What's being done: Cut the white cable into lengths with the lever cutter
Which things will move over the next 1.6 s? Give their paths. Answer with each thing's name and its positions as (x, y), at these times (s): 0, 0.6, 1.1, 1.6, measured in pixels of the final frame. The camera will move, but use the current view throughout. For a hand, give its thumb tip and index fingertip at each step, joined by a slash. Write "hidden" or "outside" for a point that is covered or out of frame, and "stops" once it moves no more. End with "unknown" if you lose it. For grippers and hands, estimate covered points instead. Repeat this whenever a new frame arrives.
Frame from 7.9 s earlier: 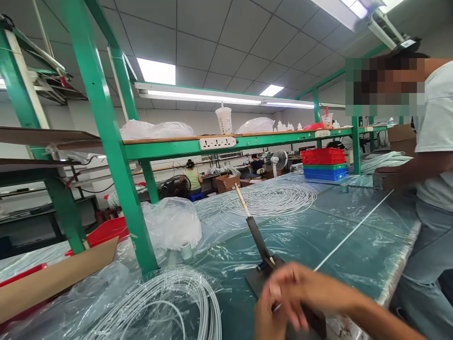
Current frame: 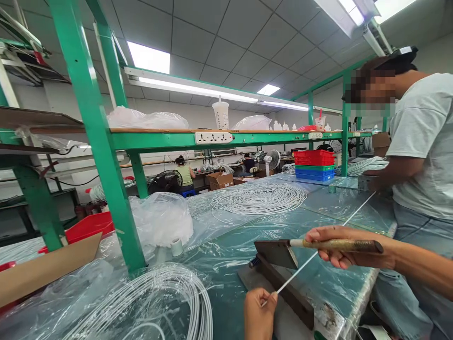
white cable: (311, 258) (321, 248) (327, 243) (321, 248)
lever cutter with wooden-handled blade: (287, 247) (293, 252) (294, 254) (298, 264)
right hand: (310, 235)/(309, 241) (321, 249)/(309, 246) (323, 251)/(312, 247) (339, 291)/(323, 284)

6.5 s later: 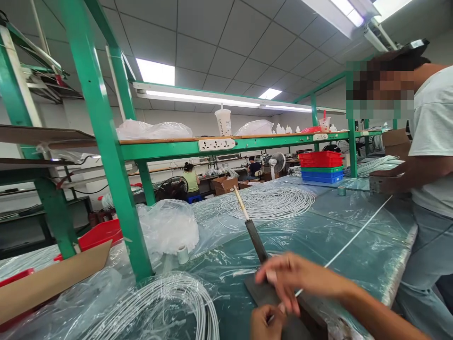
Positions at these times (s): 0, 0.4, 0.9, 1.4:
white cable: (337, 255) (330, 250) (327, 256) (332, 249)
lever cutter with wooden-handled blade: (250, 225) (249, 223) (259, 223) (298, 264)
left hand: (282, 300)/(281, 326) (281, 294)/(275, 319) (280, 296)/(280, 323) (283, 303)/(279, 323)
right hand: (266, 271)/(256, 279) (243, 193)/(241, 203) (256, 184)/(252, 197) (331, 261)/(317, 255)

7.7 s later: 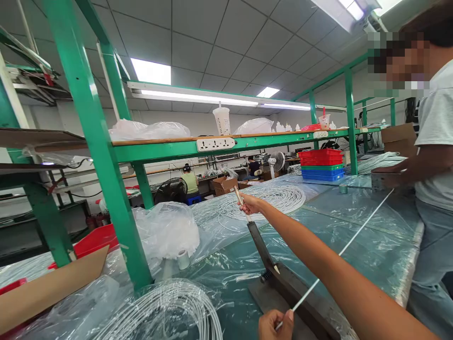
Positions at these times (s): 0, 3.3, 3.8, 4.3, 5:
white cable: (341, 253) (306, 273) (280, 274) (278, 248) (298, 251)
left hand: (290, 304)/(284, 330) (300, 308)/(290, 295) (212, 325)/(222, 325) (196, 308)/(198, 326) unknown
right hand: (237, 194)/(236, 206) (303, 288)/(314, 310) (336, 222)/(343, 229) (332, 211)/(338, 213) (302, 232)/(306, 239)

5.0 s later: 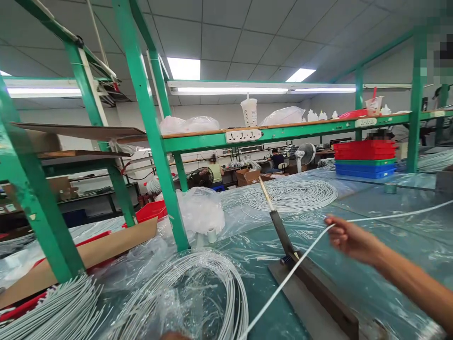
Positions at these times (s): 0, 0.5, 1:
white cable: (320, 237) (366, 266) hidden

